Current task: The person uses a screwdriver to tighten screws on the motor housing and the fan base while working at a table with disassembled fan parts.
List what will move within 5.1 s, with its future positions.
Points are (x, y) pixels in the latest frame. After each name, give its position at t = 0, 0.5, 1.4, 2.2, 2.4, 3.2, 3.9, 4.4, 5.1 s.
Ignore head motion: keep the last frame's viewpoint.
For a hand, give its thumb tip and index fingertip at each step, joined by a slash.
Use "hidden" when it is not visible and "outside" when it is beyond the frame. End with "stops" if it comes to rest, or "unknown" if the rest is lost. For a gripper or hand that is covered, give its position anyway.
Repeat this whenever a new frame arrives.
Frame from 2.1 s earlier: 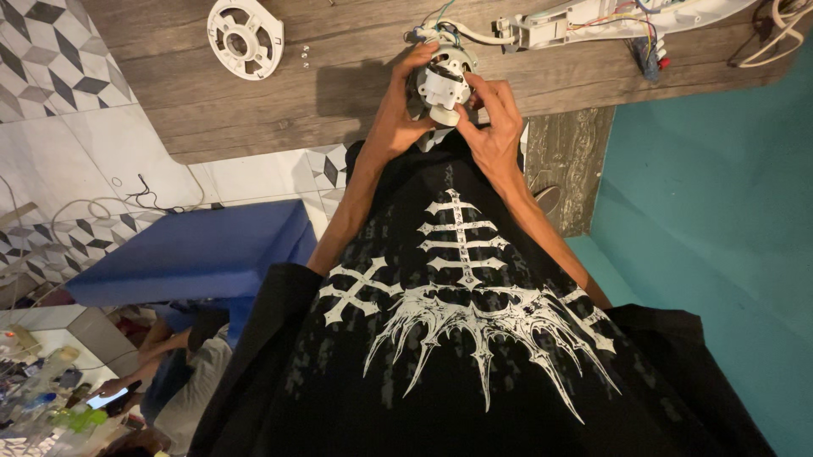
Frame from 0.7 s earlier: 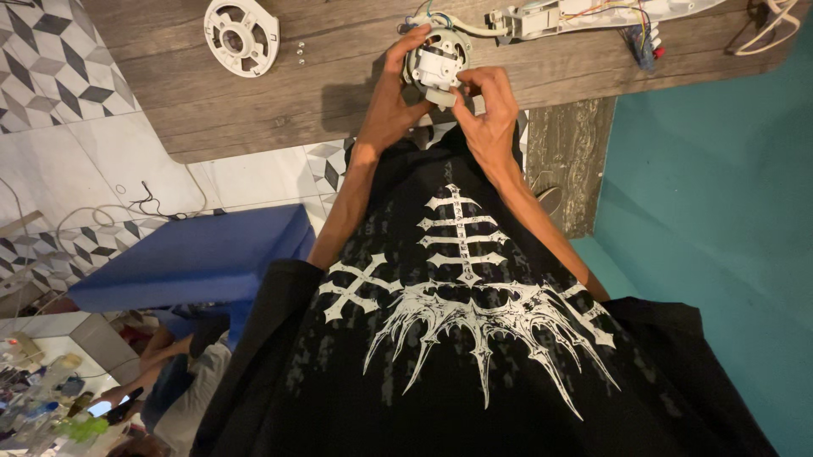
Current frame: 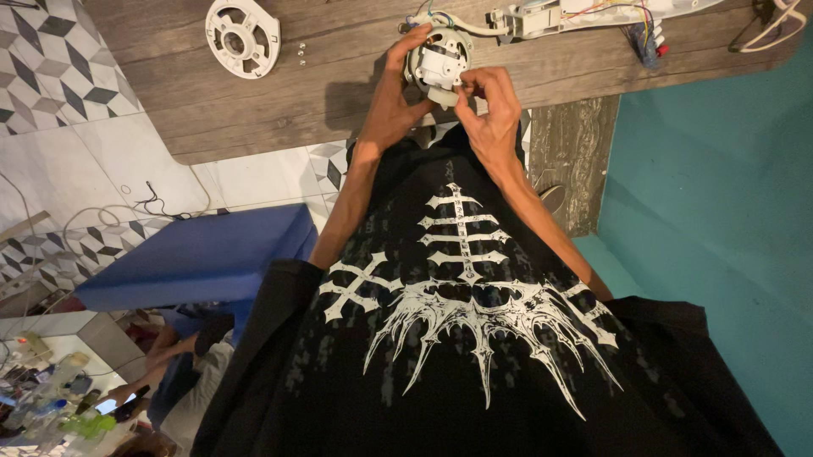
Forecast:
fan motor with white gearbox: (438, 65) (438, 62) (437, 61) (433, 56) (429, 50) (433, 58) (433, 58) (444, 67) (447, 68)
left hand: (447, 105)/(425, 38) (445, 104)/(425, 34) (446, 100)/(420, 32) (444, 96)/(410, 16) (438, 95)/(404, 16) (436, 100)/(410, 21) (440, 100)/(414, 25) (447, 102)/(426, 30) (452, 107)/(435, 34)
right hand: (459, 92)/(465, 77) (461, 88)/(466, 72) (461, 82)/(460, 68) (469, 67)/(455, 54) (447, 89)/(445, 67) (441, 101)/(450, 83) (465, 104)/(474, 84) (524, 52)/(527, 47) (511, 3)/outside

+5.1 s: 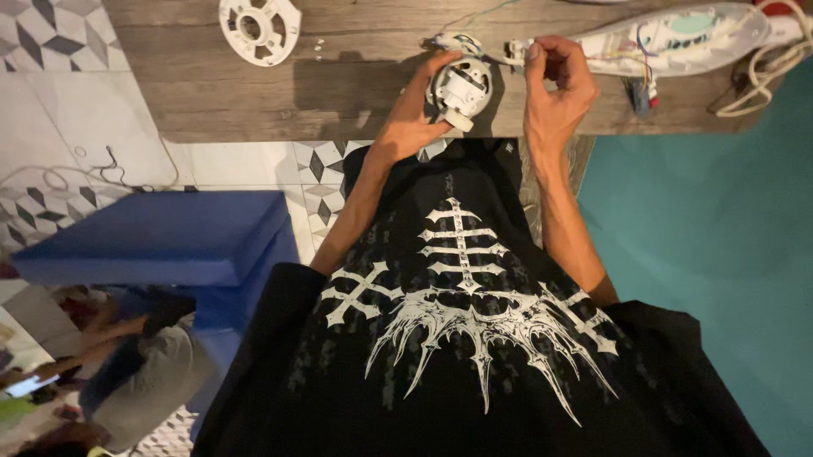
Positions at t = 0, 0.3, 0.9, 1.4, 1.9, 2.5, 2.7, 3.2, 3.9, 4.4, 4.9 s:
fan motor with white gearbox: (461, 90) (444, 97) (448, 78) (442, 74) (445, 83) (456, 81) (458, 80) (459, 80) (457, 81) (456, 79) (469, 89)
left hand: (459, 127)/(455, 57) (450, 121)/(437, 53) (448, 113)/(433, 44) (440, 109)/(430, 42) (442, 123)/(432, 54) (460, 117)/(446, 45) (461, 118)/(447, 45) (459, 117)/(447, 45) (462, 116)/(448, 43) (459, 116)/(448, 42) (463, 121)/(463, 50)
right hand: (535, 44)/(540, 38) (424, 37)/(429, 23) (319, 44)/(314, 33) outside outside (498, 103)/(498, 96) (481, 104)/(482, 95) (476, 101)/(478, 95) (474, 95)/(478, 99) (497, 81)/(499, 73) unknown

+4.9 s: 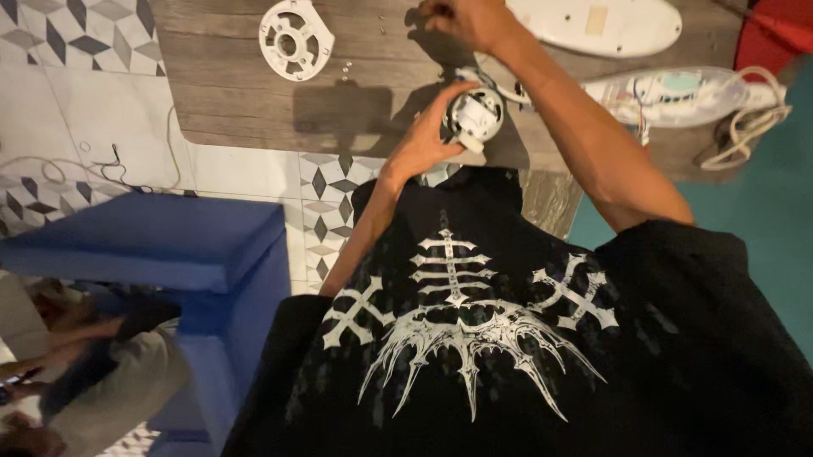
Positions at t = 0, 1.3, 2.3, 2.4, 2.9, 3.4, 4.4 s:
left hand: (468, 148)/(468, 84) (457, 161)/(460, 99) (466, 160)/(467, 99) (466, 160)/(467, 99) (465, 160)/(467, 95) (460, 158)/(466, 90) (370, 57)/(369, 47)

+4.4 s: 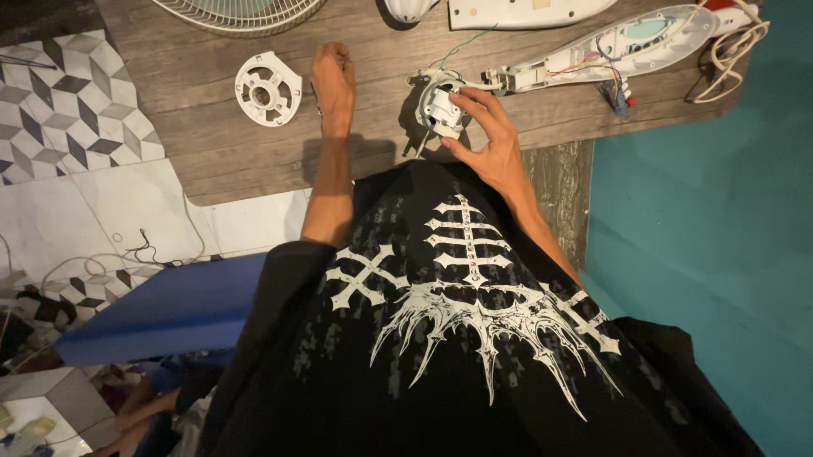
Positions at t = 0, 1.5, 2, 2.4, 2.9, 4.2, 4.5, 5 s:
fan motor with white gearbox: (443, 108) (445, 106) (445, 104) (449, 102) (454, 102) (460, 83) stops
left hand: (349, 60)/(347, 50) (427, 103)/(424, 88) (427, 100)/(426, 89) (430, 107)/(430, 99) (451, 137)/(450, 75) (467, 105)/(450, 62) (467, 101)/(453, 64) (469, 97)/(443, 57)
right hand: (446, 141)/(454, 96) (448, 135)/(455, 90) (450, 133)/(458, 88) (450, 133)/(457, 87) (459, 126)/(463, 87) outside outside outside

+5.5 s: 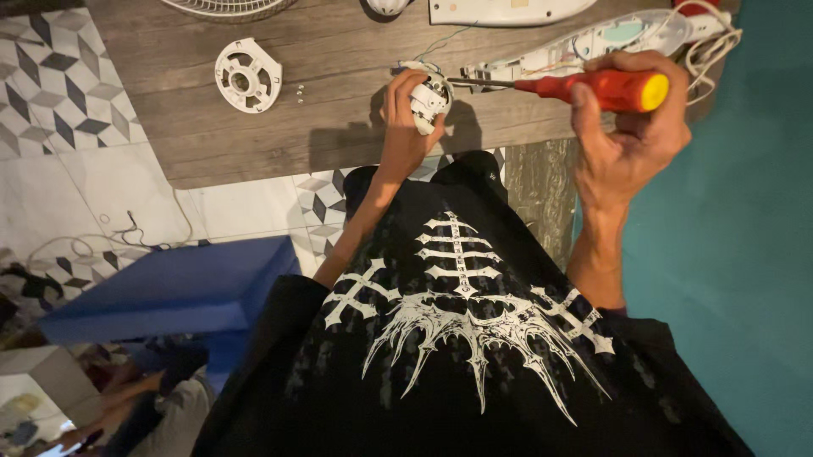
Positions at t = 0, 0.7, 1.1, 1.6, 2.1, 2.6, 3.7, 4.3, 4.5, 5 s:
fan motor with white gearbox: (428, 102) (421, 106) (420, 105) (419, 106) (421, 107) (413, 109) (445, 92) (449, 80) (454, 81) (457, 81)
red screwdriver with yellow cap: (565, 89) (537, 101) (537, 100) (540, 101) (525, 101) (473, 100) (529, 61) (549, 39) (555, 30) (548, 13)
left hand: (441, 118)/(422, 78) (435, 120)/(416, 79) (434, 122)/(417, 79) (431, 122)/(414, 81) (430, 126)/(418, 82) (423, 128)/(411, 81) (445, 108)/(440, 59) (451, 96)/(440, 44) (454, 96)/(443, 45) (461, 99)/(447, 52)
right hand: (581, 80)/(622, 63) (547, 89)/(586, 76) (546, 92)/(588, 78) (551, 92)/(592, 80) (501, 103)/(555, 63) (463, 116)/(489, 75) (554, 73)/(562, 22) (570, 47)/(589, 8) (559, 42)/outside (556, 23)/(567, 3)

